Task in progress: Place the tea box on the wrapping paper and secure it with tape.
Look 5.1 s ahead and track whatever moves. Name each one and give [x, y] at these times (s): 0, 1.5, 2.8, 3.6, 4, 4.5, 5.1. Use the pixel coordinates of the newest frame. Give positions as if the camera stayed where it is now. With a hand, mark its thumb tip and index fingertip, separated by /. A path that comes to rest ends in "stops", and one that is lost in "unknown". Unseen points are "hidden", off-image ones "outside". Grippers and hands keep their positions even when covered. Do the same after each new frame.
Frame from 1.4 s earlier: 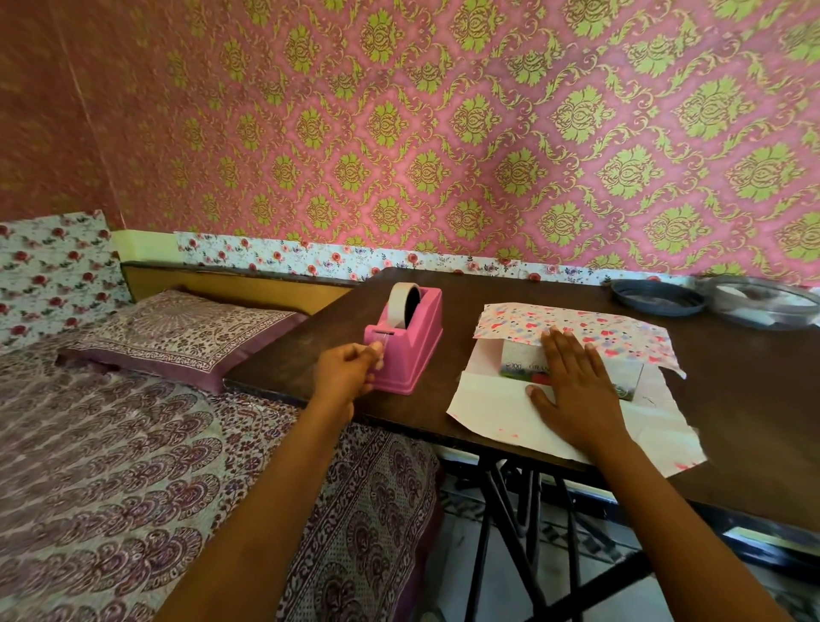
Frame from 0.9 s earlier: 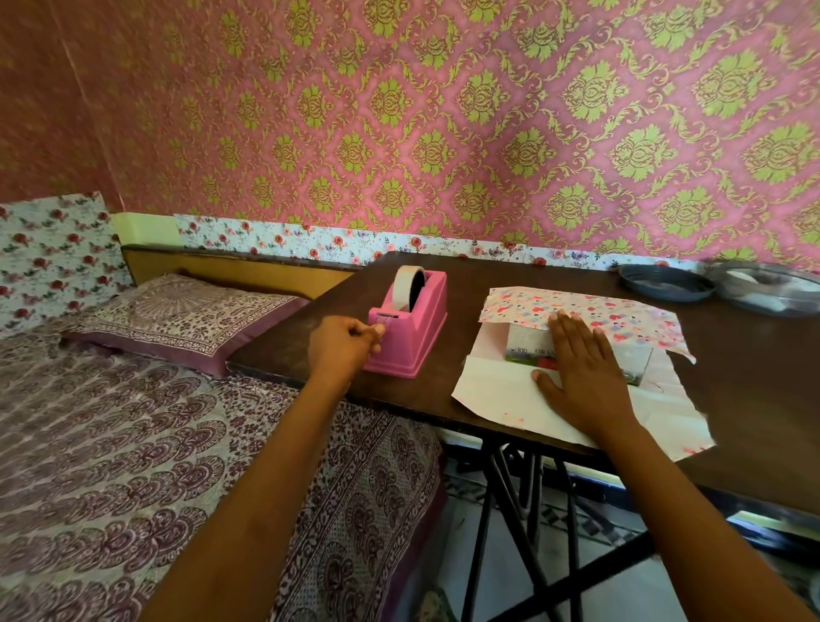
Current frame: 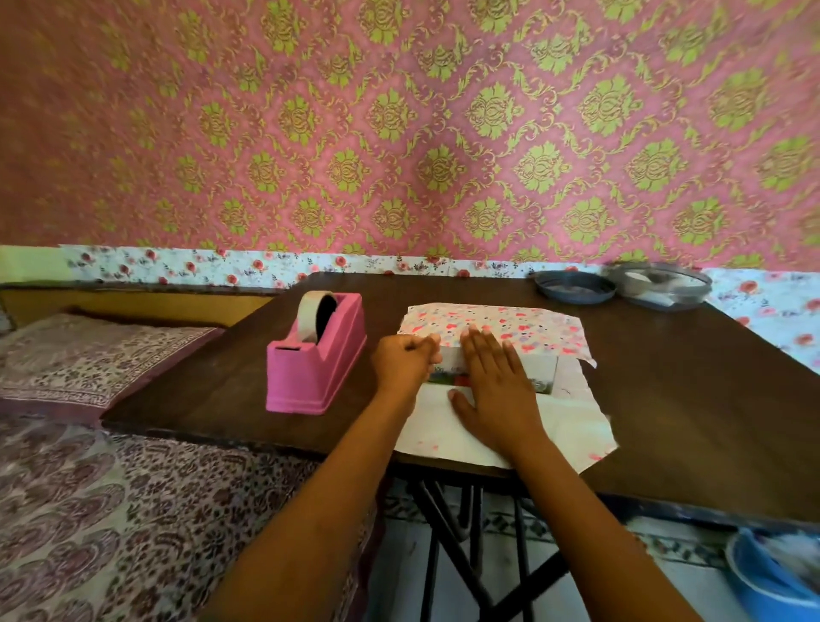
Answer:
left hand: [434, 332]/[437, 341] [449, 361]/[440, 323] [439, 352]/[439, 329] [304, 328]/[298, 337] [294, 295]/[295, 326] [284, 348]/[284, 355] [279, 364]/[277, 376]
right hand: [447, 379]/[463, 322] [452, 387]/[462, 327] [529, 395]/[533, 333] stops

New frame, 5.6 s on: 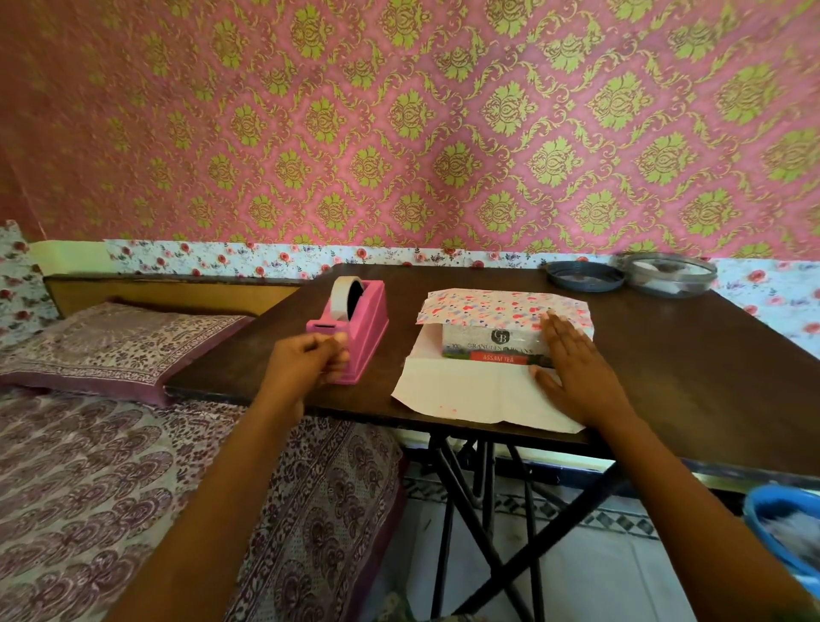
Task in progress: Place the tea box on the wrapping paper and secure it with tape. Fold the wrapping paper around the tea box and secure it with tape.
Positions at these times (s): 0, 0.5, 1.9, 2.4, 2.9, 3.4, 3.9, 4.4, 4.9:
tea box: [498, 344] [498, 344] [498, 344] [498, 344] [521, 329] [546, 323] [535, 334] hidden hidden
patterned wrapping paper: [504, 312] [503, 309] [504, 307] [509, 310] [512, 308] [516, 307] [501, 321] [517, 346] [510, 349]
piece of clear tape: [341, 339] [539, 331] hidden hidden hidden hidden hidden hidden hidden
left hand: [342, 337]/[345, 345] [538, 326]/[542, 334] [549, 345]/[552, 309] [502, 337]/[500, 295] [497, 329]/[497, 294] [509, 323]/[493, 318] [491, 306]/[486, 300] [503, 315]/[475, 311] [504, 318]/[492, 308]
right hand: [533, 364]/[546, 313] [537, 359]/[557, 311] [533, 367]/[559, 311] [534, 370]/[558, 311] [469, 400]/[476, 373] [533, 375]/[532, 371] [520, 361]/[539, 351] [564, 348]/[561, 338] [551, 330]/[562, 335]

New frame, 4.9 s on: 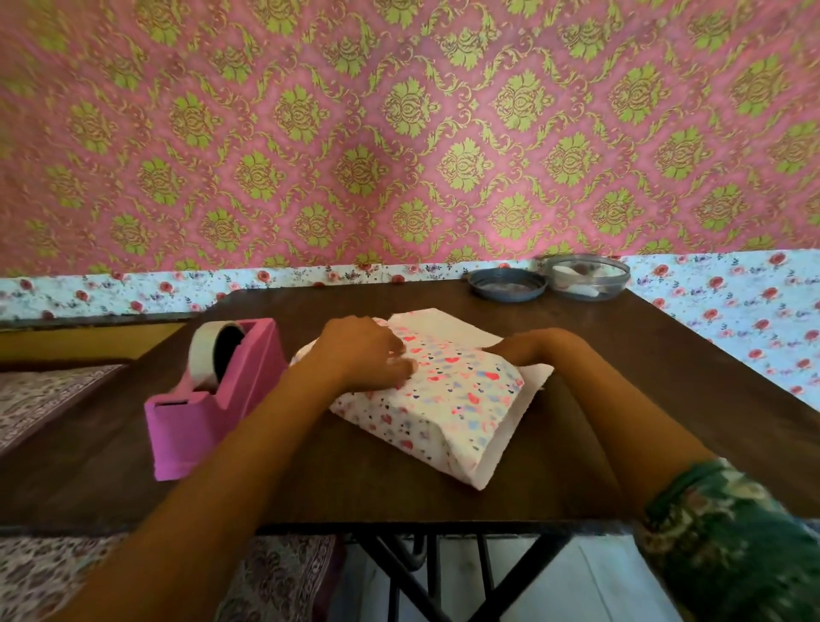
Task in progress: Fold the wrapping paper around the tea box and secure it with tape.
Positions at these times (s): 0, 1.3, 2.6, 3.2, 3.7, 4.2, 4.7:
patterned wrapping paper: [433, 387] [427, 404] [412, 407] [410, 403] [406, 395] stops
left hand: [419, 357]/[406, 342] [396, 341]/[398, 310] [358, 361]/[368, 356] [400, 420]/[397, 359] [390, 406]/[392, 353] [378, 403]/[377, 363] [186, 376]/[175, 394]
right hand: [476, 357]/[489, 358] [450, 344]/[462, 317] [427, 374]/[437, 347] [411, 435]/[418, 352] [391, 430]/[410, 346] stops

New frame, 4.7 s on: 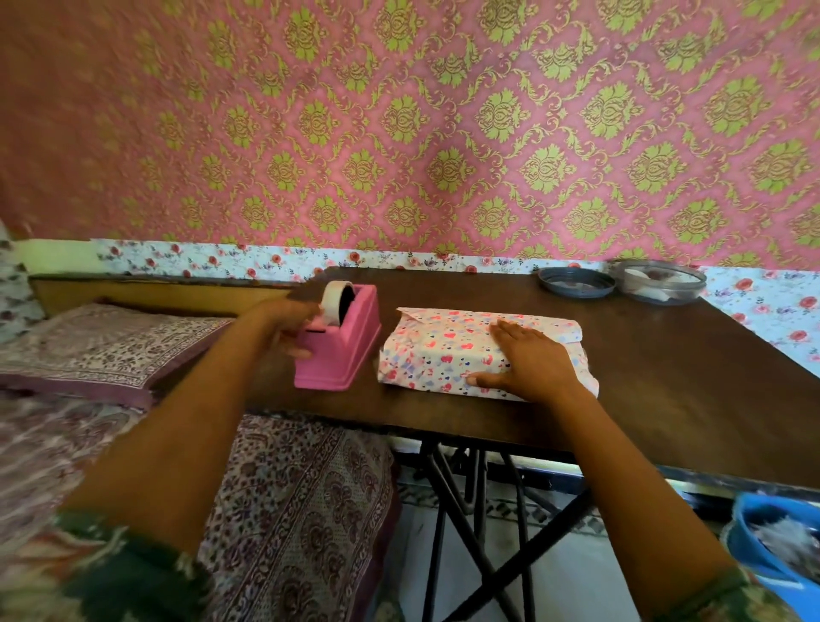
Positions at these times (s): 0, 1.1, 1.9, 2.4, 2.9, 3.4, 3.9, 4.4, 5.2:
piece of clear tape: hidden hidden [302, 351] [475, 294] [473, 319] [471, 331] hidden hidden hidden
left hand: [324, 314]/[315, 326] [315, 323]/[311, 330] [306, 348]/[306, 363] [476, 296]/[471, 304] [476, 313]/[458, 310] [473, 330]/[430, 305] [488, 311]/[453, 288] [483, 322]/[460, 306] [446, 348]/[447, 319]

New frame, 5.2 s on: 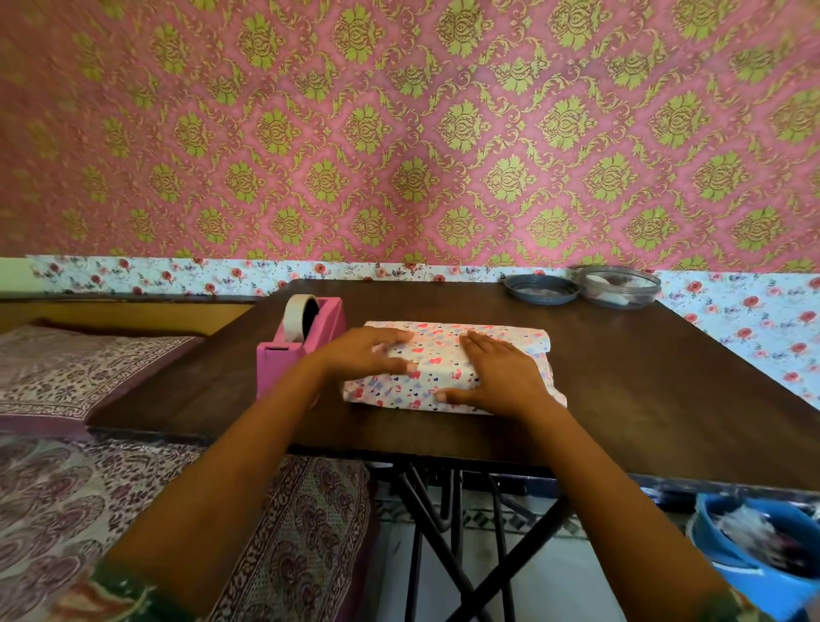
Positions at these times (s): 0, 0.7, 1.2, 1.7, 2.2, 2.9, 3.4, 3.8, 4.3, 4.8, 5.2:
piece of clear tape: hidden hidden hidden hidden hidden hidden [269, 362] [259, 391] [398, 314] [403, 331] [402, 336]
left hand: [414, 364]/[415, 333] [398, 387]/[401, 324] [289, 324]/[281, 333] [287, 326]/[279, 333] [282, 321]/[281, 324] [276, 360]/[277, 369] [274, 360]/[267, 368] [268, 387]/[259, 399] [397, 310]/[377, 298] [405, 332]/[384, 308] [407, 333]/[374, 336]
right hand: [437, 390]/[457, 328] [406, 374]/[418, 329] stops

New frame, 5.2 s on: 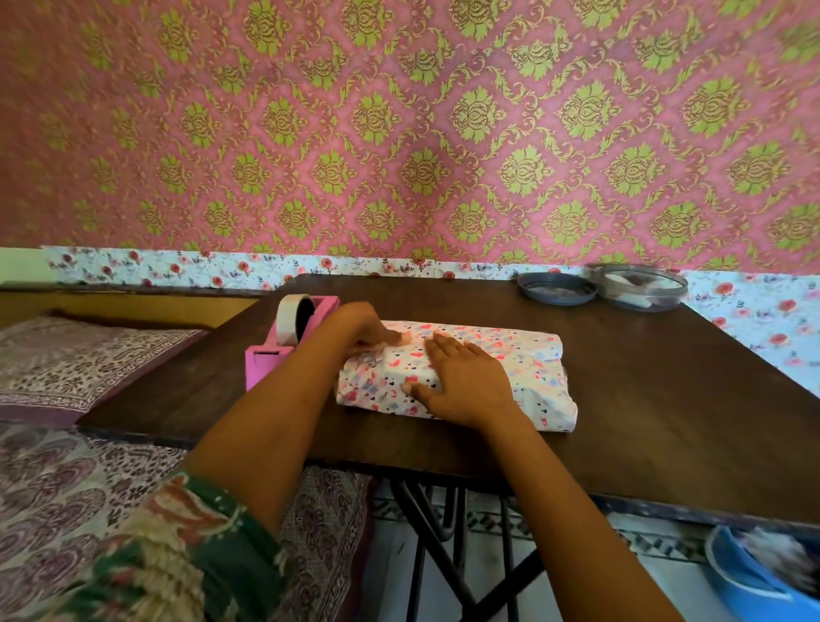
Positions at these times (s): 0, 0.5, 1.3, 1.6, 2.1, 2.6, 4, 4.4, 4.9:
patterned wrapping paper: [457, 372] [458, 373] [455, 372] [458, 373] [448, 368] [444, 369] stops
pink tape dispenser: [291, 336] [291, 336] [291, 336] [291, 336] [291, 336] [293, 361] [295, 350] stops
left hand: [408, 335]/[374, 337] [396, 314]/[360, 305] [373, 331]/[370, 313] [415, 374]/[424, 343] [407, 374]/[416, 338] [295, 311]/[291, 311] [283, 318]/[284, 326] [283, 345]/[287, 349] [284, 360]/[283, 368]
right hand: [403, 378]/[422, 330] [404, 378]/[423, 329] [404, 379]/[424, 332] [419, 370]/[435, 335] [468, 380]/[494, 335] stops

